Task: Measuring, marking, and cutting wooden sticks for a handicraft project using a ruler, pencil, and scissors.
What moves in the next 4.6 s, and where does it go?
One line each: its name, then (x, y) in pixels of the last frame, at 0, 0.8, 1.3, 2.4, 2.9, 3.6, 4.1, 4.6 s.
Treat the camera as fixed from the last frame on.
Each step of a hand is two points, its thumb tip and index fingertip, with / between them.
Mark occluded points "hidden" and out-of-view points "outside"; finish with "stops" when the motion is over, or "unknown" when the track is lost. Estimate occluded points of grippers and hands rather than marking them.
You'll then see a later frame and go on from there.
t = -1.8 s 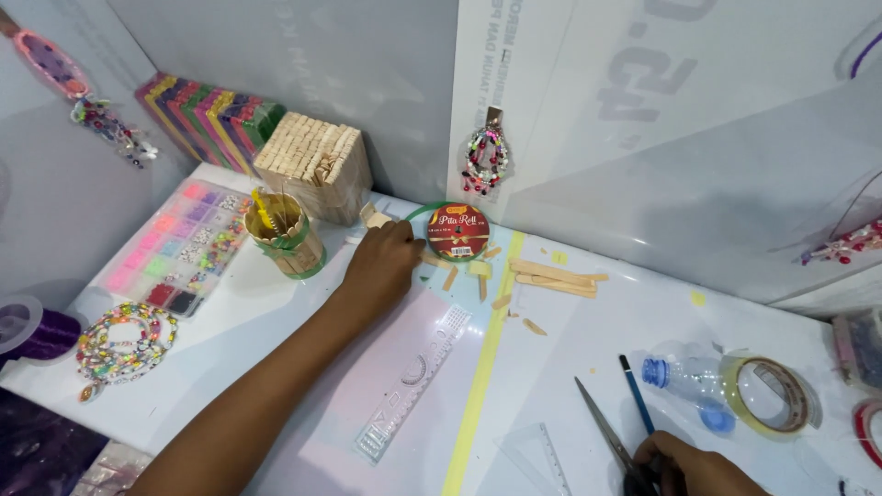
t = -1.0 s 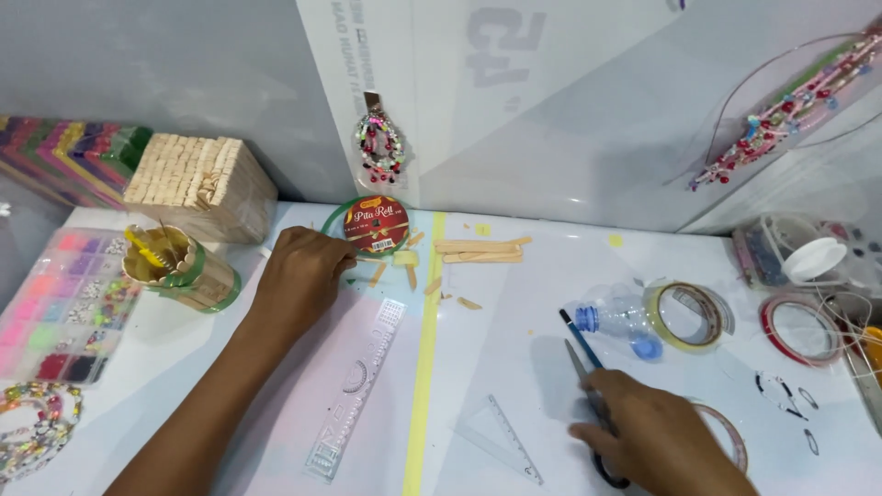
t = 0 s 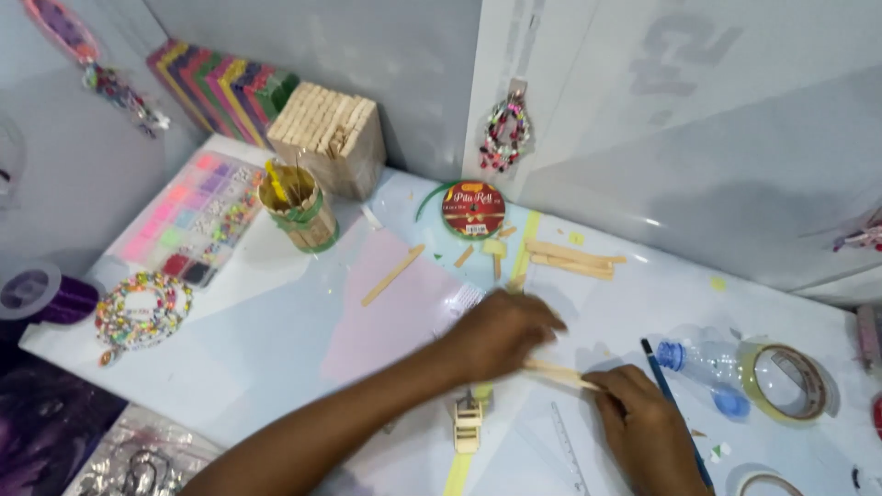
wooden craft stick: (558, 371) (542, 368) (536, 364) (559, 349) stops
wooden craft stick: (562, 379) (546, 383) (536, 381) (550, 379) stops
wooden craft stick: (393, 274) (402, 265) (410, 282) (550, 368) stops
left hand: (549, 336)/(566, 329) (400, 301)/(389, 268) (383, 297)/(386, 297) (514, 460)/(475, 456) unknown
right hand: (596, 394)/(586, 378) (588, 411)/(576, 392) (572, 399)/(568, 368) (588, 392)/(588, 377) (589, 394)/(587, 378) (601, 393)/(597, 383) (596, 394)/(594, 383) (593, 397)/(588, 385)

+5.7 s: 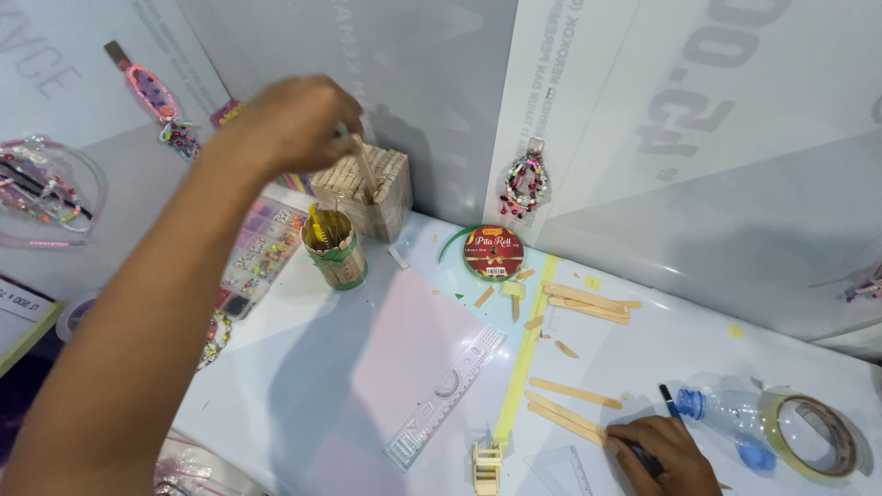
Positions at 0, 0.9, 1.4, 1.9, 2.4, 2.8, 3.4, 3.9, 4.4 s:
wooden craft stick: (575, 393) (575, 393) (573, 391) (563, 400) (563, 401) (560, 417) (581, 427) stops
wooden craft stick: (568, 423) (568, 423) (566, 423) (559, 416) (560, 417) (559, 436) (579, 444) stops
wooden craft stick: (565, 411) (565, 411) (564, 412) (559, 408) (559, 409) (559, 426) (579, 436) stops
wooden craft stick: (364, 165) (416, 275) (419, 269) (422, 272) (417, 282) (473, 284) (597, 405) (576, 407) (579, 398)
left hand: (354, 151)/(358, 140) (404, 321)/(396, 310) (410, 291)/(401, 287) (400, 286)/(397, 282) (393, 285)/(388, 282) (449, 296)/(449, 294) (574, 394)/(579, 394) (540, 479)/(540, 422) (491, 481)/(512, 444)
right hand: (613, 449)/(606, 430) (615, 443)/(612, 428) (609, 433)/(610, 400) (585, 436)/(587, 402) (586, 443)/(579, 410) (576, 481)/(578, 430) (625, 421)/(613, 410) (608, 424)/(599, 405) (616, 422)/(603, 407)

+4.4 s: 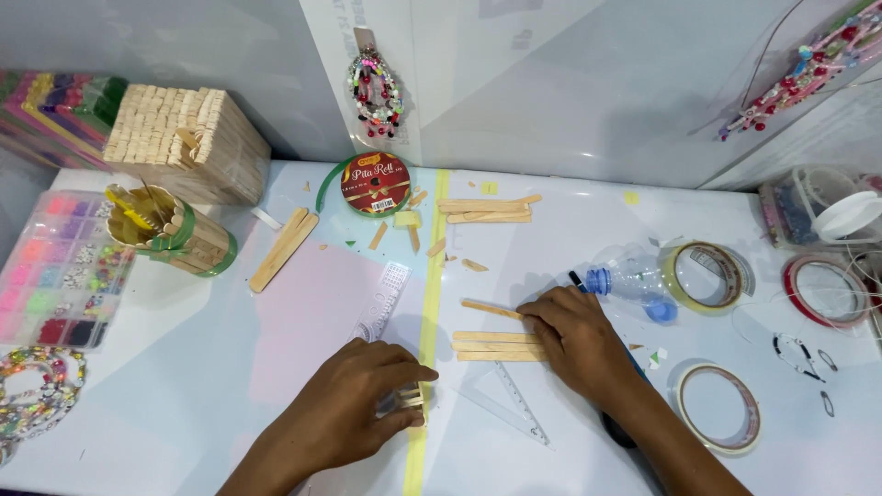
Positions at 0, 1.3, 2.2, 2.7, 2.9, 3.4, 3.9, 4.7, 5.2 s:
wooden craft stick: (496, 310) (498, 337) (505, 338) (490, 346) (447, 302) (283, 279) (427, 316) (704, 222) (691, 225)
wooden craft stick: (287, 252) (287, 252) (287, 252) (287, 252) (287, 252) (287, 252) (287, 252) (299, 233) (297, 231)
left hand: (420, 422)/(434, 380) (458, 313)/(489, 325) (468, 321)/(490, 330) (464, 342)/(476, 343) (404, 315)/(414, 310) (280, 307)/(267, 289) (394, 326)/(399, 320) (293, 266)/(287, 245) (270, 260)/(278, 267)
right hand: (535, 323)/(521, 311) (533, 341)/(516, 328) (523, 339)/(520, 327) (524, 352)/(512, 335) (539, 334)/(540, 308) (554, 323)/(551, 300) (522, 344)/(527, 302) (734, 220)/(729, 210) (705, 230)/(712, 219)

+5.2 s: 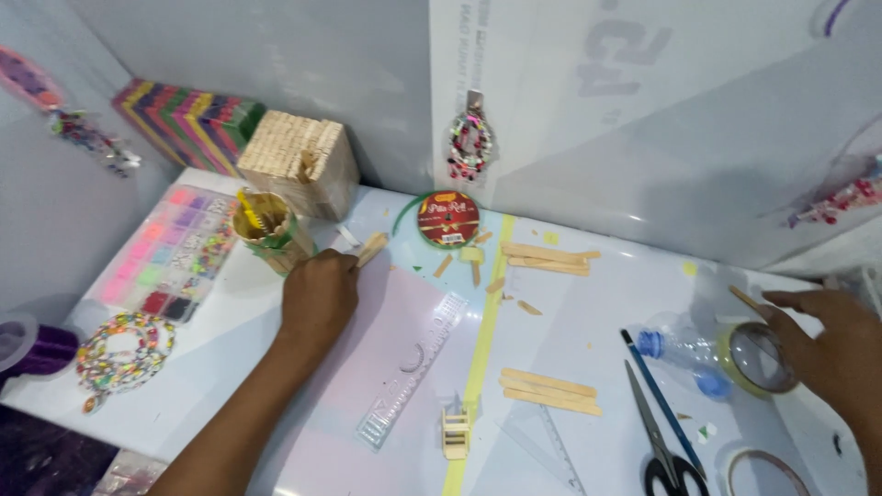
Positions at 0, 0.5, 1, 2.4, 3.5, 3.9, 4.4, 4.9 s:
small wooden stick model: (456, 433) (456, 433) (456, 433) (456, 433) (510, 330) (450, 328) (260, 298) (249, 276)
wooden craft stick: (750, 302) (769, 311) hidden (762, 307) stops
wooden craft stick: (372, 249) (379, 252) (368, 249) (550, 357) hidden hidden (508, 367) (508, 367)
wooden craft stick: (365, 247) (373, 247) hidden (350, 263) stops
left hand: (346, 271)/(349, 279) (349, 271)/(352, 264) (344, 269)/(344, 271) (507, 354)/(513, 342) (511, 340)/(501, 339) (469, 349)/(458, 293) (282, 309)/(251, 283) (260, 295)/(202, 259)
right hand: (764, 309)/(772, 299) (748, 313)/(745, 299) (717, 315)/(714, 298) (579, 369)/(571, 366) (516, 344)/(520, 316) (473, 321)/(467, 315) (529, 350)/(521, 325) (609, 362)/(604, 335)

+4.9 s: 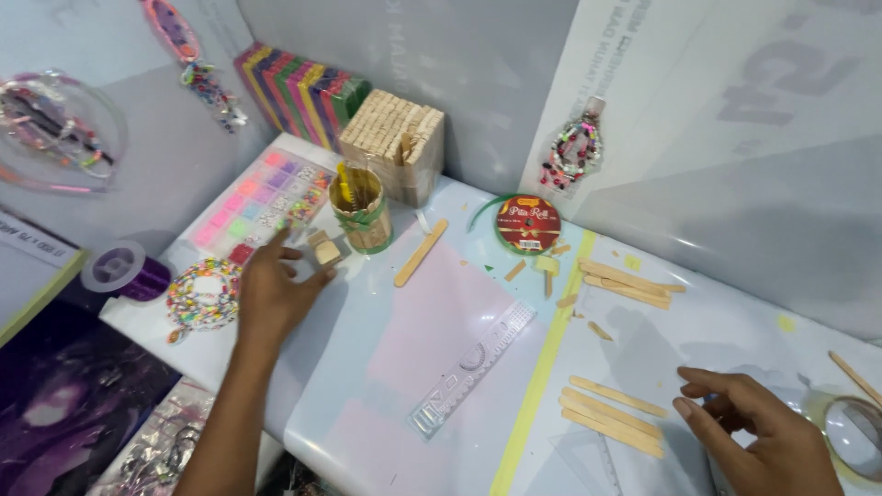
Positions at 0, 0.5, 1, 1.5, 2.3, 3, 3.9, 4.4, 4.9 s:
clear triangle set square: (588, 463) (588, 463) (588, 463) (588, 463) (588, 463) (604, 472) hidden hidden (394, 312)
wooden craft stick: (612, 412) (612, 412) (607, 404) (610, 403) (613, 404) (634, 411) (634, 415) (636, 414) hidden
wooden craft stick: (612, 433) (612, 433) (600, 422) (602, 420) (605, 420) (628, 428) (632, 434) (643, 434) hidden
wooden craft stick: (611, 422) (611, 422) (605, 413) (608, 411) (611, 411) (632, 419) (633, 424) (640, 424) hidden
wooden craft stick: (617, 397) (642, 382) (646, 382) (655, 385) (662, 386) (670, 394) (659, 401) (639, 404) hidden
left hand: (333, 269)/(285, 225) (511, 334)/(525, 329) (590, 403)/(589, 407) (592, 403)/(592, 403) (595, 401)/(595, 409) (583, 396)/(582, 412) (586, 401)/(576, 414) (582, 443)/(588, 415) (570, 431)/(581, 406)
right hand: (682, 407)/(679, 377) (651, 426)/(649, 394) (617, 429)/(618, 392) (629, 420)/(622, 395) (626, 419)/(623, 400) outside outside (452, 427)/(450, 411) (493, 363)/(465, 336)

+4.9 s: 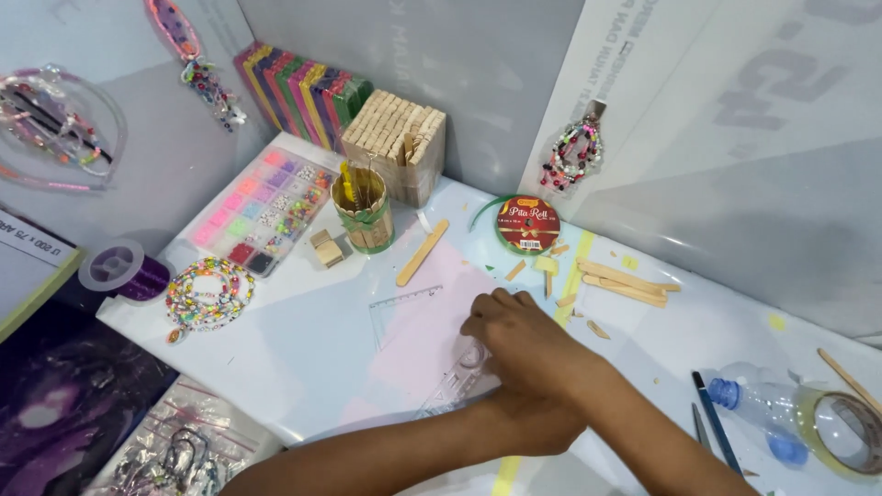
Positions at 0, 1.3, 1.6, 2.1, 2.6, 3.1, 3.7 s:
clear straight ruler: (466, 365) (630, 420) (624, 416) (630, 422) stops
wooden craft stick: hidden (637, 420) (621, 412) (624, 413) (622, 413) (652, 426) (645, 428)
left hand: (570, 428)/(580, 404) (596, 407)/(602, 406) (597, 404)/(598, 407) (601, 406)/(607, 406) (595, 405)/(607, 406) (633, 413)/(633, 413) (632, 441)/(618, 421)
right hand: (496, 361)/(467, 335) (636, 359)/(611, 350) (621, 466)/(623, 382) (623, 473)/(630, 388) (628, 477)/(633, 393) (626, 475)/(630, 391) (662, 441)/(654, 391)

